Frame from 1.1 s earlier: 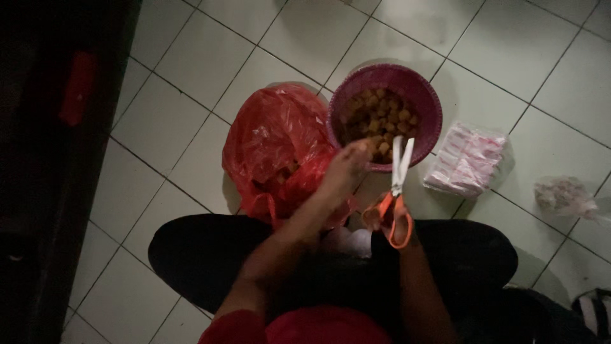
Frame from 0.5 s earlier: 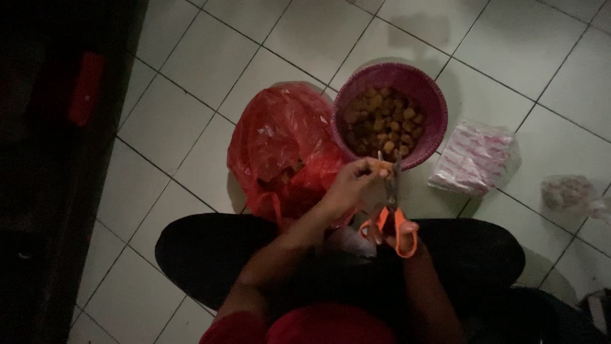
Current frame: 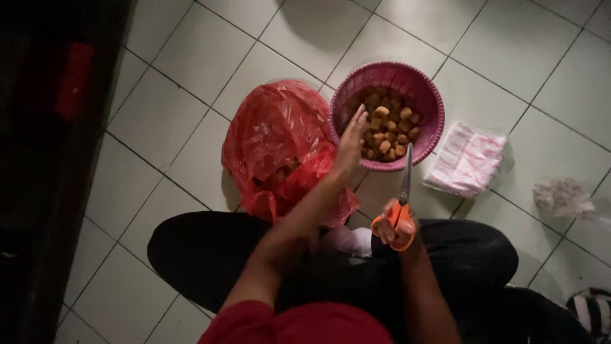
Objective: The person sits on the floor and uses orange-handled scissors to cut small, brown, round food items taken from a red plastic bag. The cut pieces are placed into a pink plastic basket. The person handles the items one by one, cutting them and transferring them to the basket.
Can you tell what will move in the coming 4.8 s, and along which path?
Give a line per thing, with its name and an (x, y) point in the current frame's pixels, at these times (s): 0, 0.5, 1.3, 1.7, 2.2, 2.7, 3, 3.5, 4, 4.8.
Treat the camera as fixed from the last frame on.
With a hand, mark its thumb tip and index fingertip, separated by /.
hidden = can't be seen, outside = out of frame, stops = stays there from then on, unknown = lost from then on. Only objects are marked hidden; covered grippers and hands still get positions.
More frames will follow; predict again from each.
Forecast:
orange-handled scissors: (403, 204) (396, 205) (394, 204) (389, 201) (388, 198) (382, 184) (395, 184) (382, 202) (383, 205) (411, 195)
small brown food piece: hidden hidden hidden hidden hidden hidden (373, 188) (363, 129) (380, 170) hidden
left hand: (357, 125)/(366, 117) (287, 182)/(280, 185) (286, 181)/(279, 181) (284, 181)/(278, 179) (284, 181)/(280, 177) (354, 180)/(361, 171) (374, 190)/(374, 178) (358, 132)/(361, 129) (377, 174)/(379, 173) (282, 152)/(287, 156)
right hand: (409, 223)/(386, 212) (403, 225)/(380, 216) (399, 221)/(381, 214) (393, 220)/(375, 212) (392, 218)/(374, 210) (375, 198)/(370, 193) (383, 192)/(378, 189) (404, 223)/(362, 211) (399, 227)/(363, 215) (416, 213)/(389, 202)

